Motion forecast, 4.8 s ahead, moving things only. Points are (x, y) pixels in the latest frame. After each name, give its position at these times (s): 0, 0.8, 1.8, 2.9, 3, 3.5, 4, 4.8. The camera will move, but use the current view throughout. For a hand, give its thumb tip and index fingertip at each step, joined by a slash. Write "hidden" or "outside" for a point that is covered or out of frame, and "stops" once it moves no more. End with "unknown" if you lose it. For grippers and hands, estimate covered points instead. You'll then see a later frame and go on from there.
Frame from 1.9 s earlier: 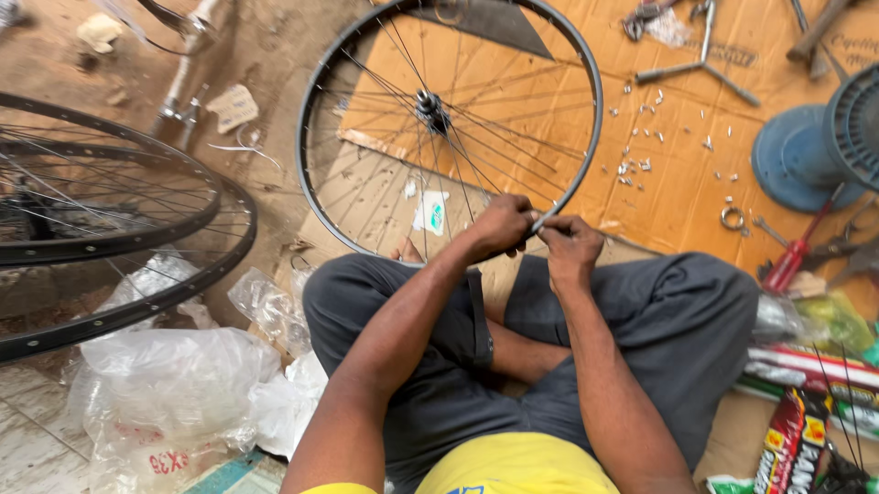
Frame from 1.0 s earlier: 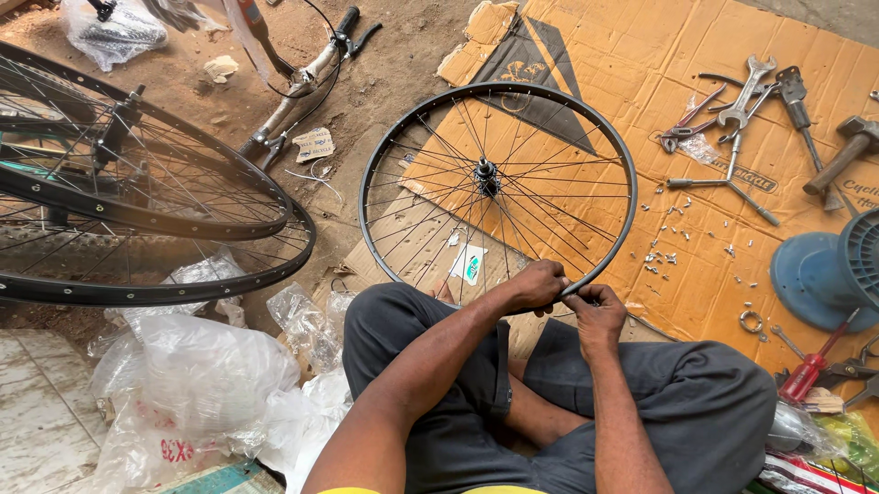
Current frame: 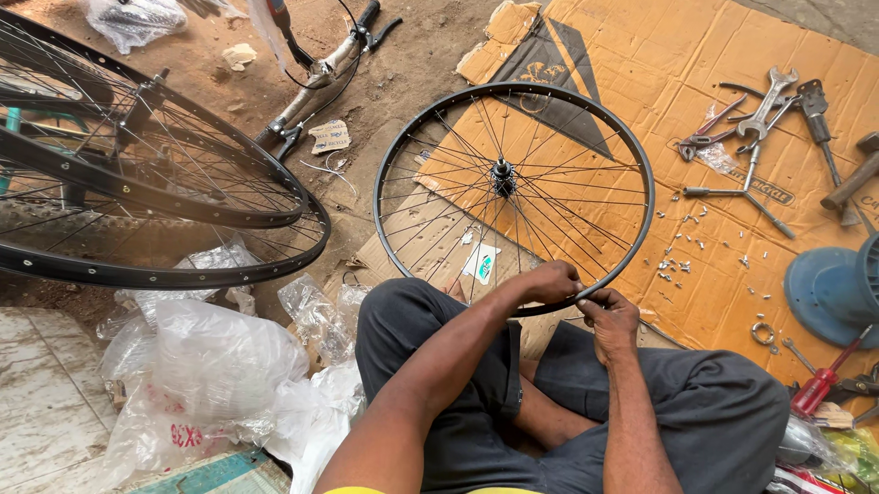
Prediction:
black spoked bicycle wheel: (510, 189) (513, 192) (506, 187) (527, 195) (524, 191) stops
left hand: (589, 289)/(580, 297) (586, 284)/(568, 294) (538, 224)/(512, 213) (545, 229)/(535, 229) (545, 228)/(533, 224) (542, 210)/(528, 210) (542, 199)/(537, 199) (542, 218)/(531, 214)
right hand: (581, 302)/(586, 298) (581, 303)/(584, 300) (588, 282)/(587, 283) (557, 324)/(568, 341) (571, 293)/(583, 294) (549, 223)/(560, 229) (562, 273)/(566, 285) (594, 250)/(603, 251)

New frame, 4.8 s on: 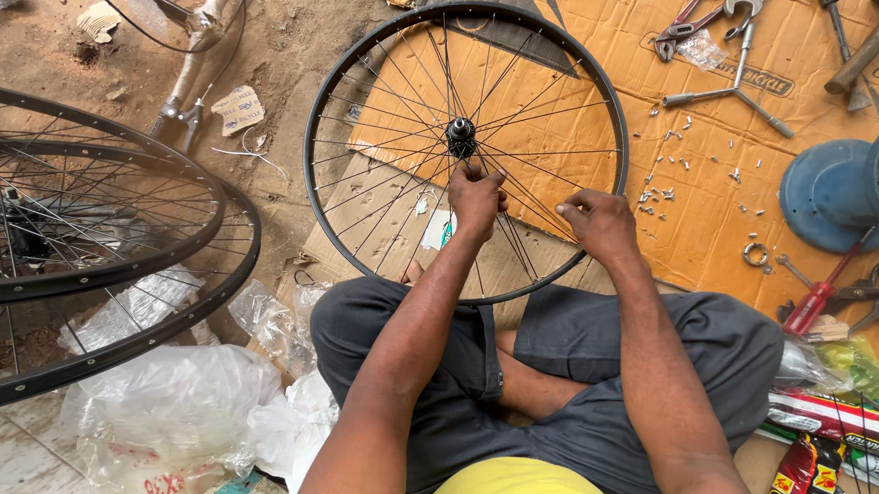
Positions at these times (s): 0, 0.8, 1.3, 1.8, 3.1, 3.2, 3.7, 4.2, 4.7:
black spoked bicycle wheel: (464, 147) (461, 159) (463, 163) (465, 164) stops
left hand: (498, 175)/(484, 173) (502, 212)/(507, 223) (517, 276)/(503, 270) (531, 273)/(521, 266) (544, 261)/(532, 257) (544, 261)/(532, 257) (547, 264)/(534, 259) (544, 260)/(532, 255) (543, 268)/(525, 252)
right hand: (561, 206)/(571, 203) (606, 257)/(605, 250) (579, 260)/(577, 252) (594, 257)/(586, 245) (541, 286)/(547, 283) (547, 286)/(553, 283) (544, 285)/(551, 282) stops

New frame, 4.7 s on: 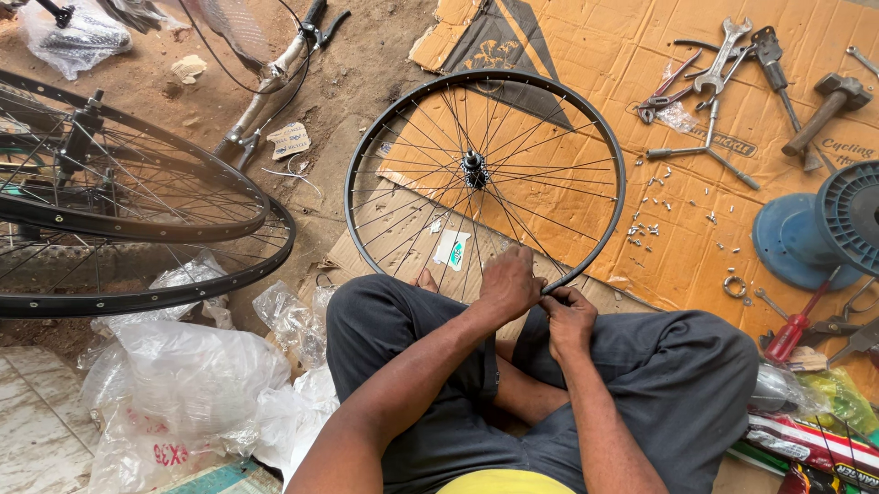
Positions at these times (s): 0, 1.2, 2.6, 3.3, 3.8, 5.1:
black spoked bicycle wheel: (482, 181) (482, 178) (473, 187) (474, 182) (469, 182) (464, 185)
left hand: (541, 278)/(525, 262) (553, 283)/(546, 285) (517, 283)/(518, 270) (555, 270)/(547, 267) (548, 268)/(538, 279) (546, 269)/(535, 280)
right hand: (541, 296)/(546, 292) (549, 294)/(552, 293) (576, 277)/(575, 279) (570, 274)/(571, 272) (559, 294)/(558, 288) (543, 291)/(544, 287)

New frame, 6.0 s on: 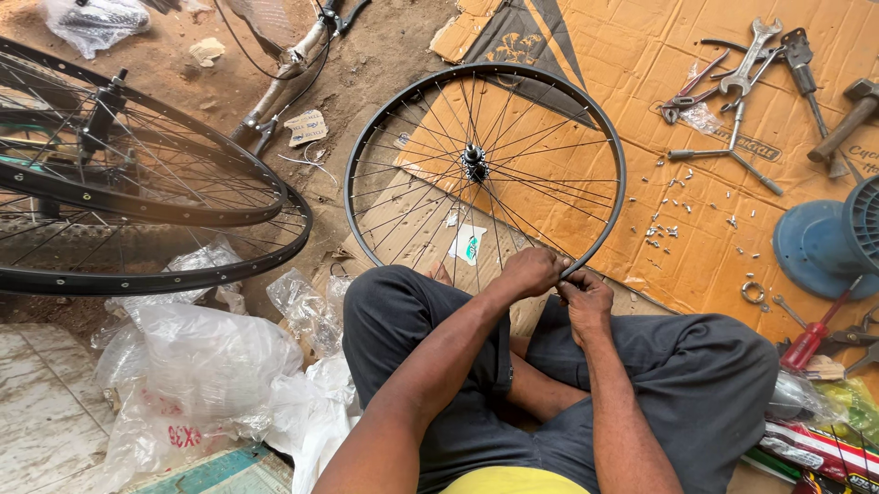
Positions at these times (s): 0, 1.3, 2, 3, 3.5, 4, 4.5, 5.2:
black spoked bicycle wheel: (481, 173) (476, 165) (480, 155) (509, 139) (504, 150) (506, 157) (505, 146) (508, 136)
left hand: (561, 258)/(548, 267) (559, 262)/(547, 279) (558, 279)/(555, 278) (520, 264)/(514, 260) (515, 266)/(498, 276) (496, 278)/(492, 280) (523, 171)/(524, 181) (506, 162)/(508, 166)
right hand: (557, 280)/(558, 278) (568, 218)/(564, 223) (482, 123)/(490, 142) (555, 138)/(549, 145) (569, 233)/(566, 233) (567, 228)/(587, 211) (547, 220)/(547, 232) (558, 108)/(562, 120)

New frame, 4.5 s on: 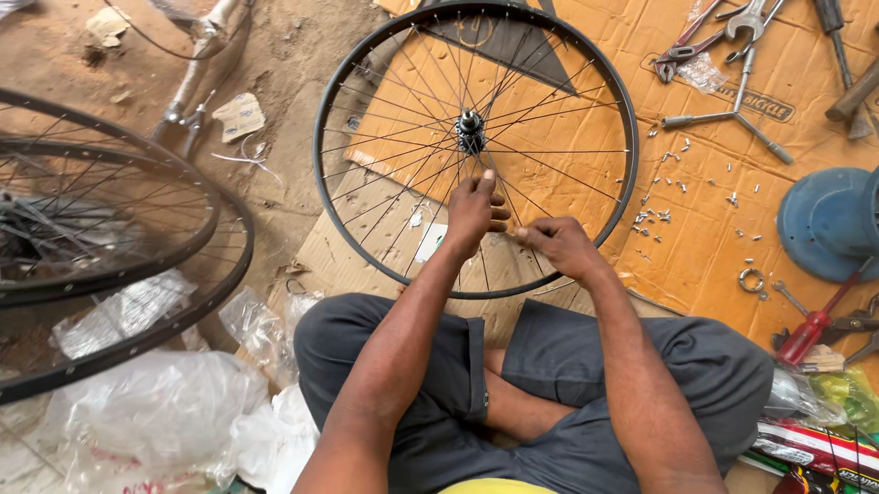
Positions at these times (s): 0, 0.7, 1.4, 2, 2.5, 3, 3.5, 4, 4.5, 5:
black spoked bicycle wheel: (474, 143) (477, 126) (472, 143) (492, 169) (498, 155) (495, 148) stops
left hand: (496, 171)/(497, 179) (477, 160)/(479, 162) (511, 205)/(509, 190) (535, 276)/(530, 281) (555, 255)/(544, 255) (552, 243)/(537, 235) (554, 245)/(541, 236) (555, 248)/(540, 239) (556, 246)/(543, 239) (549, 265)/(545, 262)
right hand: (526, 225)/(525, 236) (531, 90)/(536, 104) (539, 277)/(538, 271) (574, 276)/(568, 268) (566, 279)/(565, 271) (561, 275)/(562, 269) (552, 273)/(557, 271) (551, 273)/(557, 273) (551, 273)/(560, 274) (544, 278)/(551, 275)

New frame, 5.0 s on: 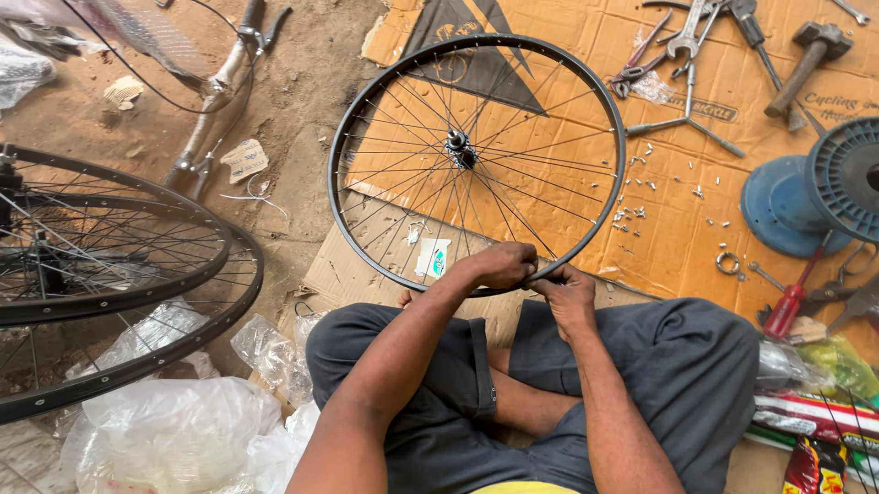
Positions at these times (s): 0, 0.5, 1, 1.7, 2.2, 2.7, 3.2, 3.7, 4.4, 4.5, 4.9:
left hand: (535, 270)/(532, 268) (540, 269)/(531, 269) (540, 264)/(527, 270) (540, 268)/(530, 270) (541, 270)/(530, 270) (542, 266)/(530, 269) (495, 265)/(494, 267) (511, 273)/(508, 275) (531, 258)/(531, 270) stops
right hand: (532, 283)/(538, 279) (535, 282)/(537, 279) (538, 286)/(542, 280) (537, 282)/(541, 278) (537, 282)/(539, 278) (537, 283)/(539, 279) (597, 260)/(595, 253) (565, 261)/(568, 253) (542, 284)/(547, 279) stops

